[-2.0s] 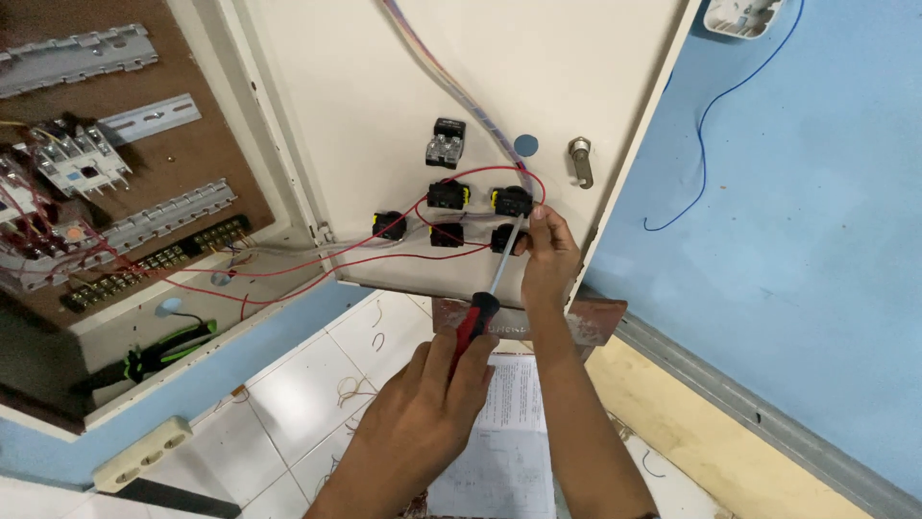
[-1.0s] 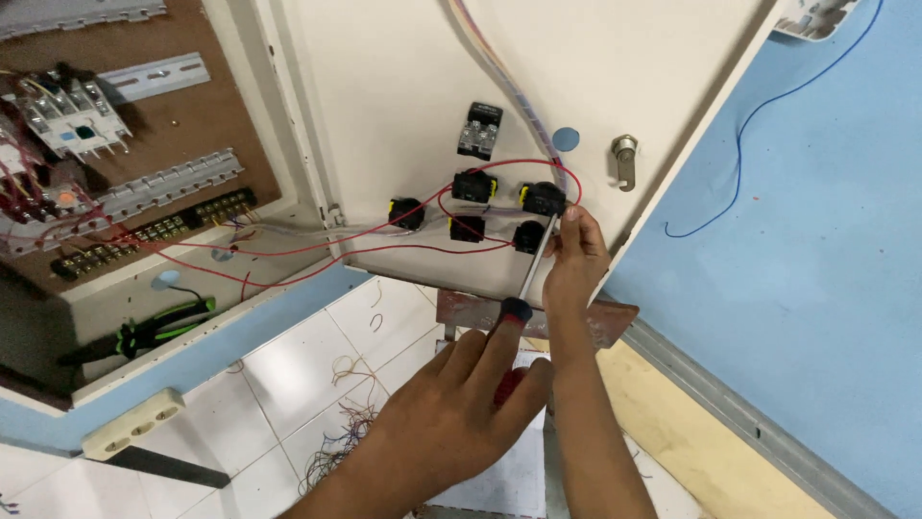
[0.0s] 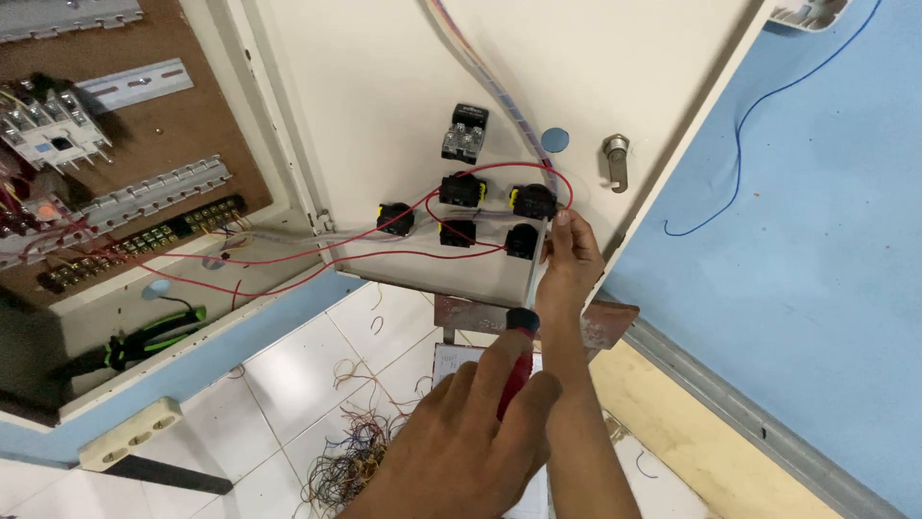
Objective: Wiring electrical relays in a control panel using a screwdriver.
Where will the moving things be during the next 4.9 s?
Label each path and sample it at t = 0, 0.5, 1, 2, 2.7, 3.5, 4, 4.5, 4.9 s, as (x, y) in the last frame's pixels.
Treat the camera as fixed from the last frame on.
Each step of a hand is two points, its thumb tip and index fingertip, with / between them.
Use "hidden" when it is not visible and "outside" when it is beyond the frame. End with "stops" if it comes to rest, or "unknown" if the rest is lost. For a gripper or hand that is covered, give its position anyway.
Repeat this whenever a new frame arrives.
red-handled screwdriver: (521, 323) (528, 301) (534, 287) (284, 479) (172, 314) (73, 272) stops
long red wire: (386, 223) (390, 218) (394, 214) (432, 203) (316, 239) (329, 200) (327, 198) (352, 196) (356, 195)
left hand: (515, 403)/(539, 384) (537, 373)/(570, 377) (542, 367)/(577, 367) outside (122, 335)/(128, 321) outside outside (30, 256)/(37, 267) (137, 266)/(148, 252)
right hand: (563, 215)/(556, 209) (565, 202)/(556, 198) (562, 198)/(556, 194) (572, 234)/(582, 223) (130, 243)/(147, 244) (127, 220)/(130, 212) (153, 221)/(158, 215) (186, 209)/(197, 205) (190, 196)/(220, 179)

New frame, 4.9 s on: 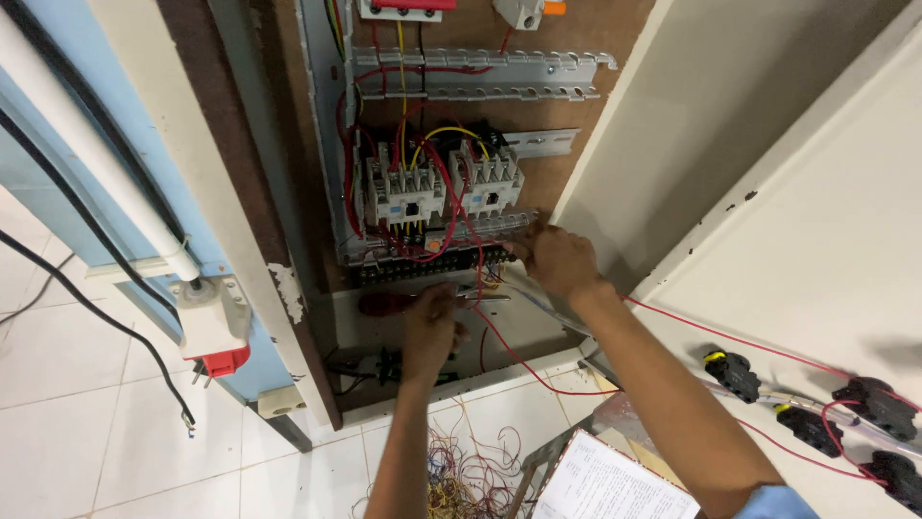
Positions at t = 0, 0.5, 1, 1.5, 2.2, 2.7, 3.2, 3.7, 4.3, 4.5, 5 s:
long red wire: (706, 330) (738, 340) (770, 363) (718, 380) (719, 405) (712, 412) (706, 404) (708, 341) (697, 368) (679, 405) (670, 400)
cream metal panel door: (807, 274) (807, 274) outside (901, 329) (905, 320) outside stops
left hand: (450, 306)/(455, 291) (608, 467)/(608, 457) (671, 426)/(681, 418) (627, 451)/(634, 468) (624, 514)/(624, 487) outside outside/(630, 502) outside/(574, 505) (662, 517)/(682, 507) (649, 450)/(665, 431) (732, 448)/(737, 462)
right hand: (515, 254)/(538, 242) (507, 244)/(531, 208) (522, 245)/(527, 217) (536, 234)/(532, 216) (545, 231)/(536, 238) (533, 235)/(532, 244) (542, 227)/(527, 226) (595, 253)/(590, 231) (756, 501)/(753, 453) outside outside

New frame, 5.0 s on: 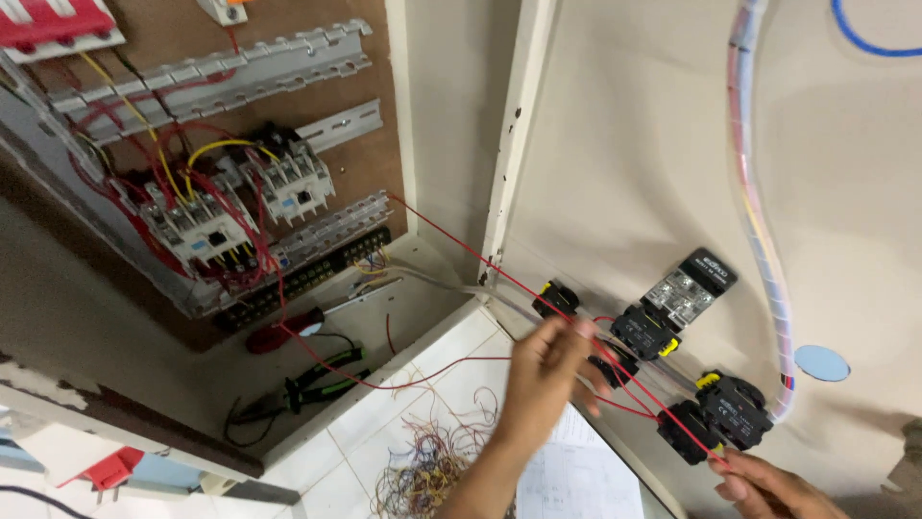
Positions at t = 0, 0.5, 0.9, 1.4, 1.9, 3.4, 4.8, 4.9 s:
long red wire: (555, 307) (545, 313) (536, 310) (543, 327) (519, 371) (438, 357) (445, 326) (451, 324)
cream metal panel door: (713, 231) (713, 231) (713, 231) (775, 296) (784, 341) (732, 278) stops
left hand: (589, 328)/(601, 337) (703, 435)/(689, 446) (709, 461)/(702, 469) (709, 492)/(716, 488) outside (591, 493)/(583, 488) (608, 459)/(598, 449) (615, 460)/(605, 451)
right hand: (728, 483)/(717, 453) (754, 462)/(771, 466) outside outside outside (609, 511)/outside (614, 477)/(641, 469) (630, 473)/(642, 469)

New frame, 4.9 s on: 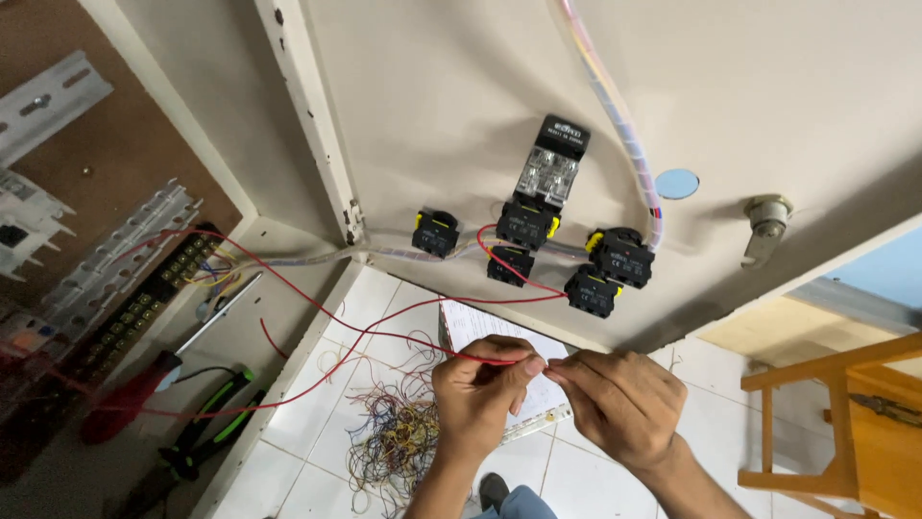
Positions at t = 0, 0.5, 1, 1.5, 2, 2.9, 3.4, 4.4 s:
long red wire: (317, 306) (359, 326) (373, 332) (492, 296) (469, 309) (506, 346) (504, 338) (499, 340)
left hand: (535, 363)/(524, 359) (562, 362)/(553, 355) (586, 356)/(580, 347) (444, 293)/(465, 287) (659, 333)/(642, 301) (685, 340)/(677, 321) (662, 333)/(653, 329) (655, 342)/(637, 346)
right hand: (551, 371)/(560, 362) (577, 372)/(581, 372) (602, 371)/(588, 362) (663, 302)/(660, 315) (687, 338)/(682, 335) (667, 284)/(659, 281) (646, 283)/(639, 283) (649, 281)/(646, 280)

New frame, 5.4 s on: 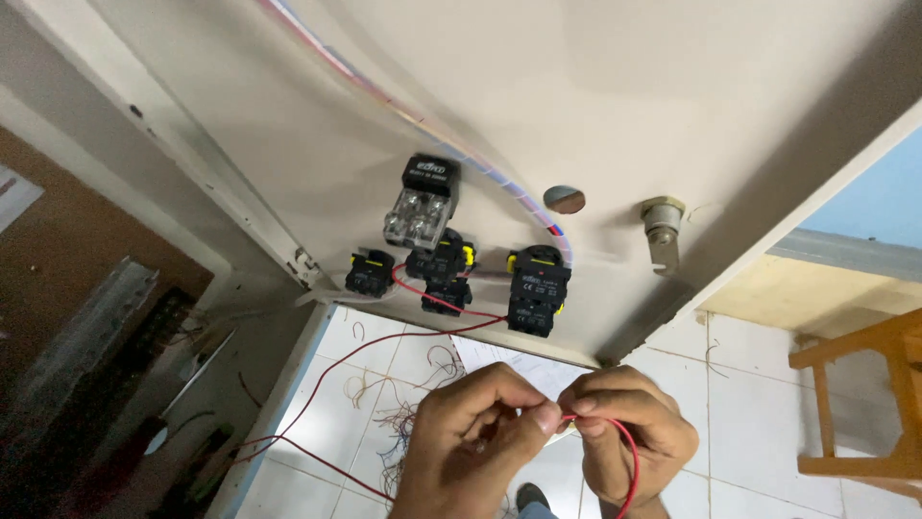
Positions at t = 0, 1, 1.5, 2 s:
long red wire: (377, 493) outside outside outside
left hand: (554, 407)/(552, 420) (534, 510)/(510, 502) (513, 509)/(495, 485) (486, 473)/(487, 490)
right hand: (586, 408)/(577, 401) (581, 499)/(570, 482) (571, 486)/(562, 470) (555, 467)/(551, 455)

